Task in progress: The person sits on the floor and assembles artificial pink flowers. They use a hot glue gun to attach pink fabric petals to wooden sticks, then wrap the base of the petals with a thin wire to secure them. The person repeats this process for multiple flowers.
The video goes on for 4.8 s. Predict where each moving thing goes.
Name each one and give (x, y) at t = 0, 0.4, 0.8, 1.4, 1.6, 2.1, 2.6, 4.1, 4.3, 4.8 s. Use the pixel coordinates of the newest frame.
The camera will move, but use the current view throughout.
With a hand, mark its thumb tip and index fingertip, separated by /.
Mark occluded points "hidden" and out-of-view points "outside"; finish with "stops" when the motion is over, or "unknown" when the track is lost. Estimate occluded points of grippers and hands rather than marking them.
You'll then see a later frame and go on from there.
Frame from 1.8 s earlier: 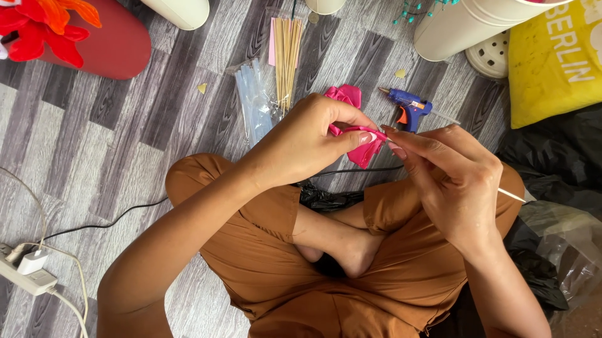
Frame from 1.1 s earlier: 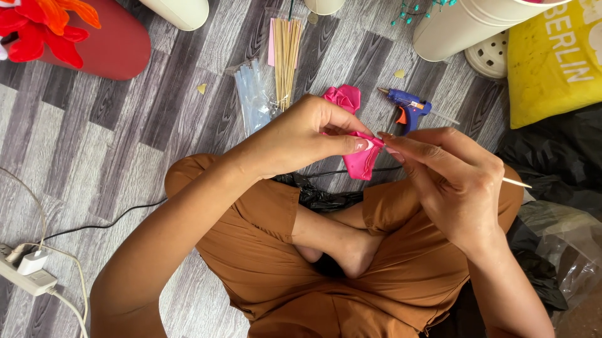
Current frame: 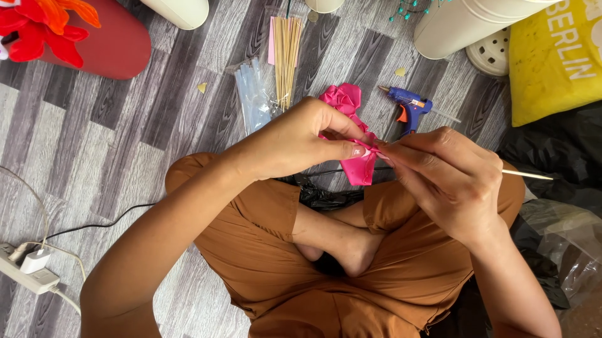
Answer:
wooden stick with pink fabric bud: (369, 155) (363, 162) (366, 166) (381, 144) (380, 146) (378, 149) (379, 150) (385, 159) stops
left hand: (366, 153)/(374, 155) (359, 159)/(371, 158) (367, 163)/(379, 159) (374, 141)/(382, 141) (375, 143)/(382, 145) (374, 138)/(376, 149) (375, 147)/(381, 150) (380, 162)/(391, 158) stops
right hand: (388, 154)/(385, 144) (390, 163)/(380, 155) (397, 165)/(384, 156) (412, 144)/(411, 122) (411, 148)/(401, 137) (405, 147)/(401, 136) (407, 148)/(403, 138) (415, 144)/(408, 146) (420, 147)/(407, 145) (412, 147)/(413, 143)

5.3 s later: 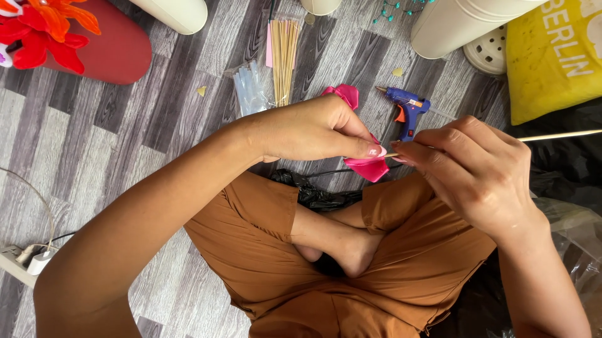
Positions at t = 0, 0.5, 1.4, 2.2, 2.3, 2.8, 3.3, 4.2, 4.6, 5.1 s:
wooden stick with pink fabric bud: (378, 161) (381, 156) (390, 172) (407, 161) (408, 155) (403, 151) (404, 154) (389, 146) (379, 147) (367, 149)
left hand: (379, 155)/(373, 173) (378, 176)/(380, 170) (375, 177)/(383, 161) (411, 170)/(415, 150) (411, 163)/(409, 148) (413, 163)/(411, 142) (412, 169)/(409, 148) (405, 157)/(398, 148) (391, 153)/(390, 146) (371, 158)/(383, 139)
right hand: (403, 150)/(403, 144) (408, 140)/(406, 145) (414, 154)/(412, 158) (433, 168)/(438, 159) (430, 162)/(437, 160) (425, 148)/(429, 165) (429, 163)/(430, 181) (415, 143)/(410, 166) (382, 167)/(397, 146) (391, 166)/(392, 163)

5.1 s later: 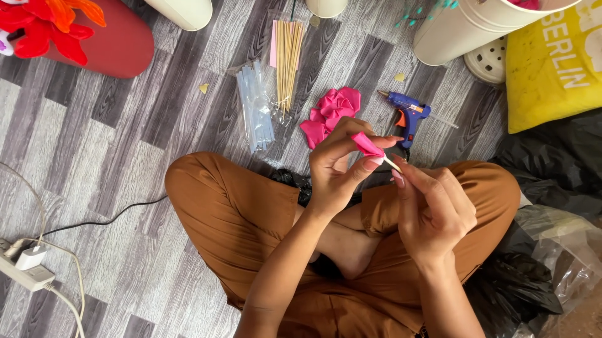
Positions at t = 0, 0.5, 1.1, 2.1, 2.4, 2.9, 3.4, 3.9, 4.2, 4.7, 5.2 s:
wooden stick with pink fabric bud: (373, 150) (371, 152) (412, 220) (397, 169) (380, 172) (392, 183) (391, 178) (386, 161) (402, 176) (405, 199) (395, 183)
left hand: (379, 159)/(390, 141) (390, 157)/(388, 148) (418, 206)/(425, 194) (400, 185)/(397, 167) (391, 188)/(393, 169) (400, 192)/(409, 170) (399, 190)/(404, 169) (380, 178)/(387, 171) (385, 188)/(391, 182) (387, 190)/(396, 181) (378, 187)/(387, 176)
right hand: (396, 168)/(397, 165) (386, 163)/(387, 161) (408, 200)/(382, 198) (373, 183)/(370, 175) (371, 184)/(373, 180) (375, 194)/(375, 179) (381, 190)/(376, 176) (414, 169)/(412, 142) (392, 190)/(392, 175) (393, 199)/(395, 186) (389, 191)/(385, 172)

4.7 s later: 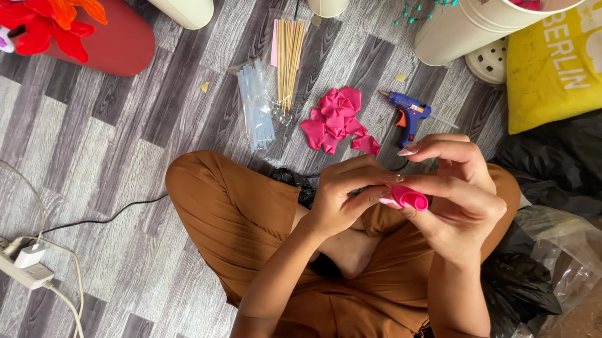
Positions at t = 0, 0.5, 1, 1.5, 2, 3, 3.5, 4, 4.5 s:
wooden stick with pink fabric bud: (407, 197) (397, 181) (400, 185) (406, 203) (410, 249) (381, 143) (300, 149) (362, 149) (373, 133)
pink fabric petal: (365, 145) (365, 145) (365, 145) (365, 145) (365, 145) (364, 144) (364, 143) (373, 124) (356, 129)
left hand: (389, 188)/(397, 180) (380, 185)/(389, 174) (381, 188)/(391, 179) (385, 199)/(399, 188) (393, 219)/(410, 210) (368, 161)/(378, 160) (324, 167)/(329, 160) (363, 165)/(362, 153) (380, 156)/(369, 131)
right hand: (395, 197)/(398, 184) (391, 188)/(387, 170) (394, 191)/(395, 184) (405, 209)/(403, 196) (404, 242)/(411, 234) (386, 172)/(386, 122) (371, 152)/(383, 136) (380, 132)/(389, 120) (389, 134)/(381, 125)

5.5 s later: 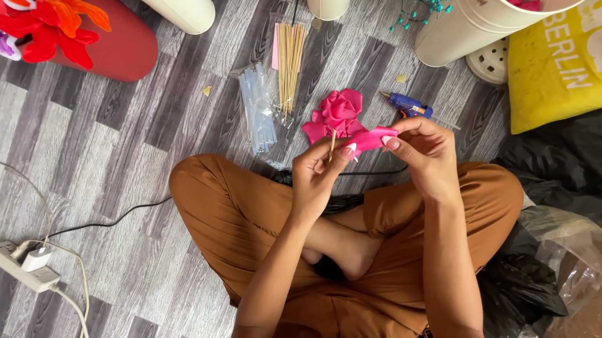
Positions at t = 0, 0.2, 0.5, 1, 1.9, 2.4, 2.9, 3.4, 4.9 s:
wooden stick with pink fabric bud: (334, 134) (333, 128) (235, 124) (96, 151) (321, 103) (295, 108) (303, 106) (317, 104) (318, 101)
blue hot glue gun: (409, 106) (409, 106) (409, 106) (409, 106) (409, 106) (411, 109) (423, 107) (416, 124) (413, 123)
pink fabric petal: (371, 139) (368, 136) (370, 101) (304, 108) stops
pink fabric petal: hidden hidden hidden (342, 130) (356, 112) (337, 118) (342, 117) stops
left hand: (354, 149)/(358, 142) (350, 149)/(351, 139) (272, 131)/(277, 119) (143, 167)/(164, 154) (340, 121)/(341, 119) (323, 126)/(321, 120) (326, 128)/(329, 121) (334, 127)/(338, 125) (326, 123)/(331, 127)
right hand: (386, 142)/(391, 132) (383, 138)/(390, 125) (382, 106)/(385, 97) (341, 144)/(343, 119) (399, 100)/(401, 98) (396, 123)/(427, 124) (418, 120)/(413, 120) (400, 137)/(424, 142) (402, 139)/(428, 143)

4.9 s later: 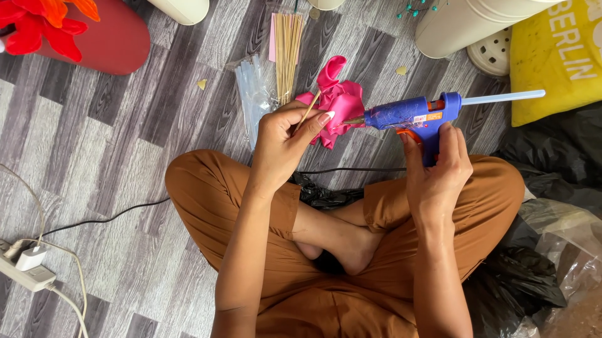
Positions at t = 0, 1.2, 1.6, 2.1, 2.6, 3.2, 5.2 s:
wooden stick with pink fabric bud: (318, 95) (317, 96) (319, 96) (320, 96) (315, 103) (351, 151) (412, 226)
blue hot glue gun: (419, 116) (428, 115) (428, 115) (430, 107) (401, 116) (401, 124) (401, 124)
pink fabric petal: (345, 111) (342, 113) (342, 113) (353, 117) (371, 134) (410, 201) (408, 268)
left hand: (326, 117)/(332, 121) (327, 117)/(334, 122) (330, 117)/(337, 121) (335, 123)/(342, 126) (342, 141)/(350, 146) (376, 189)/(376, 205) (398, 248)/(393, 211)
right hand: (404, 133)/(431, 137) (415, 133)/(441, 134) (417, 132)/(441, 132) (416, 125)/(446, 123) (392, 127)/(417, 126) (386, 186)/(369, 169) (538, 261)/(585, 256)

